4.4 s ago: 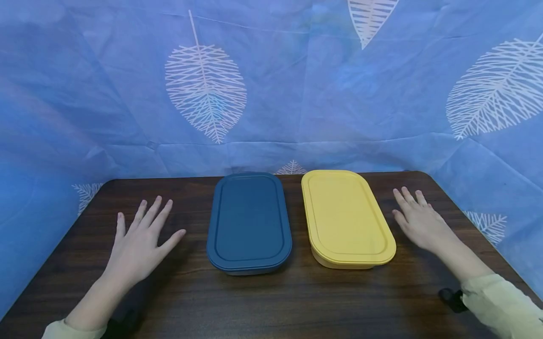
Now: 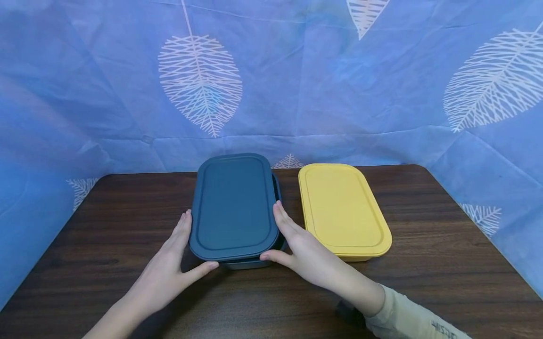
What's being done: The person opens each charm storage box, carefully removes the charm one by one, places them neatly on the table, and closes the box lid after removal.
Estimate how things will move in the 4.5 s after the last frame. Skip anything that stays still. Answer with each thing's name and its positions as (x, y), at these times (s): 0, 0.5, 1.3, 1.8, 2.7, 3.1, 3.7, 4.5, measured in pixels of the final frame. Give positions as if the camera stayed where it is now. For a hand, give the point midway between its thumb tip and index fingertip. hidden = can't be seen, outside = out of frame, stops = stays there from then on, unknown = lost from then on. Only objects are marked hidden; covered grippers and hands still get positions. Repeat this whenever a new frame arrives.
dark blue lid: (235, 205) (215, 203) (183, 207) (171, 204) (147, 213) (137, 218) (143, 203) (115, 228)
left hand: (210, 234) (191, 237) (161, 246) (146, 227) (165, 203) (145, 199) (114, 204) (74, 221)
right hand: (273, 228) (260, 213) (229, 222) (212, 222) (169, 235) (152, 242) (135, 253) (146, 280)

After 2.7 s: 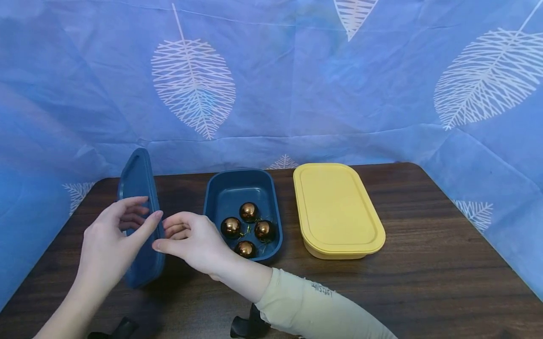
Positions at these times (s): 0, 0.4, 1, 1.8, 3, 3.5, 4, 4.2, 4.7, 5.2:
dark blue lid: (142, 215) (133, 220) (138, 205) (110, 231) (110, 243) stops
left hand: (160, 204) (140, 201) (109, 207) (70, 225) (69, 244) (71, 246) (67, 248) (65, 245) (113, 216) (187, 204)
right hand: (163, 236) (146, 243) (130, 254) (142, 281) (143, 280) (140, 281) (134, 286) (134, 289) (158, 272) (214, 240)

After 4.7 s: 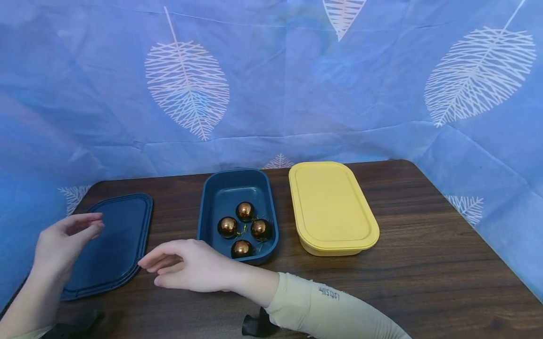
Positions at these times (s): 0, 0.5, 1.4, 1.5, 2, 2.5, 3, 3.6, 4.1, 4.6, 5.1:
left hand: (109, 218) (183, 205) (265, 220) (271, 221) (297, 226) (310, 226) (307, 220) (310, 221) (313, 224) stops
right hand: (154, 272) (209, 239) (282, 208) (289, 208) (313, 204) (335, 198) (358, 194) (366, 195) stops

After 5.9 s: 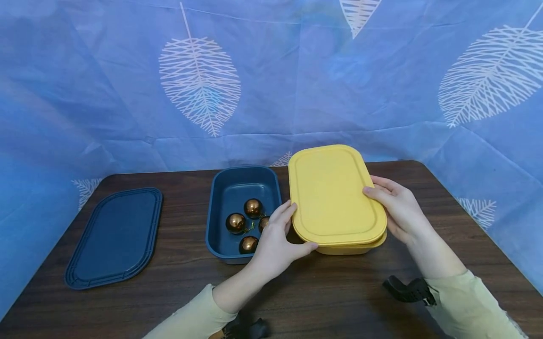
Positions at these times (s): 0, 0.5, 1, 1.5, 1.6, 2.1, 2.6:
yellow lid: (335, 195) (325, 192) (308, 189) (292, 189) (289, 189) (271, 187) (251, 186)
left hand: (313, 222) (297, 224) (291, 208) (297, 198) (297, 197) (281, 180) (258, 173)
right hand: (372, 183) (359, 178) (343, 171) (323, 171) (319, 170) (289, 170) (261, 179)

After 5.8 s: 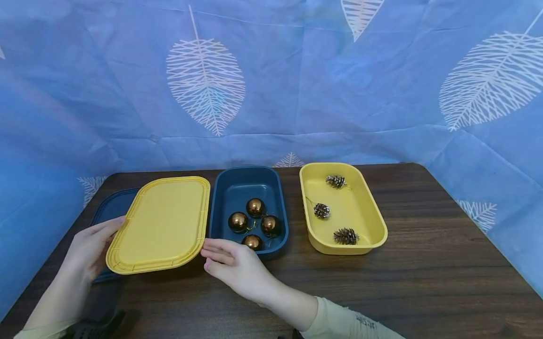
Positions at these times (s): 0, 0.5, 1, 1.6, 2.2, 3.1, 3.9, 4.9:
yellow lid: (162, 223) (168, 230) (175, 227) (183, 226) (186, 227) (190, 225) stops
dark blue storage box: (249, 212) (249, 212) (250, 211) (255, 208) (256, 208) stops
right hand: (209, 252) (205, 262) (208, 265) (218, 262) (221, 263) (225, 268) (258, 225) (251, 211)

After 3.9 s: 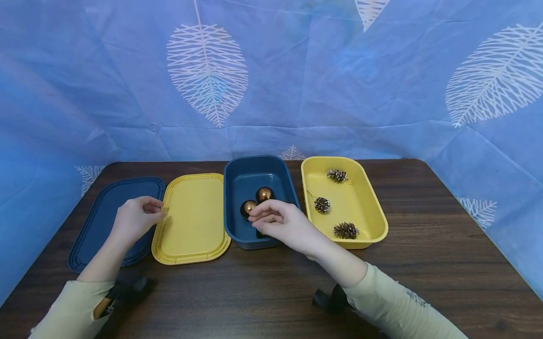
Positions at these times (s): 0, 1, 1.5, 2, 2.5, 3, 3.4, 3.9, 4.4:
shiny bronze ball ornament: (249, 209) (249, 209) (249, 210) (245, 204) (233, 261) (230, 275) stops
left hand: (172, 210) (240, 214) stops
right hand: (259, 219) (252, 204) (252, 208) (253, 202) (245, 254) (235, 272) (229, 269) (229, 266) (237, 260)

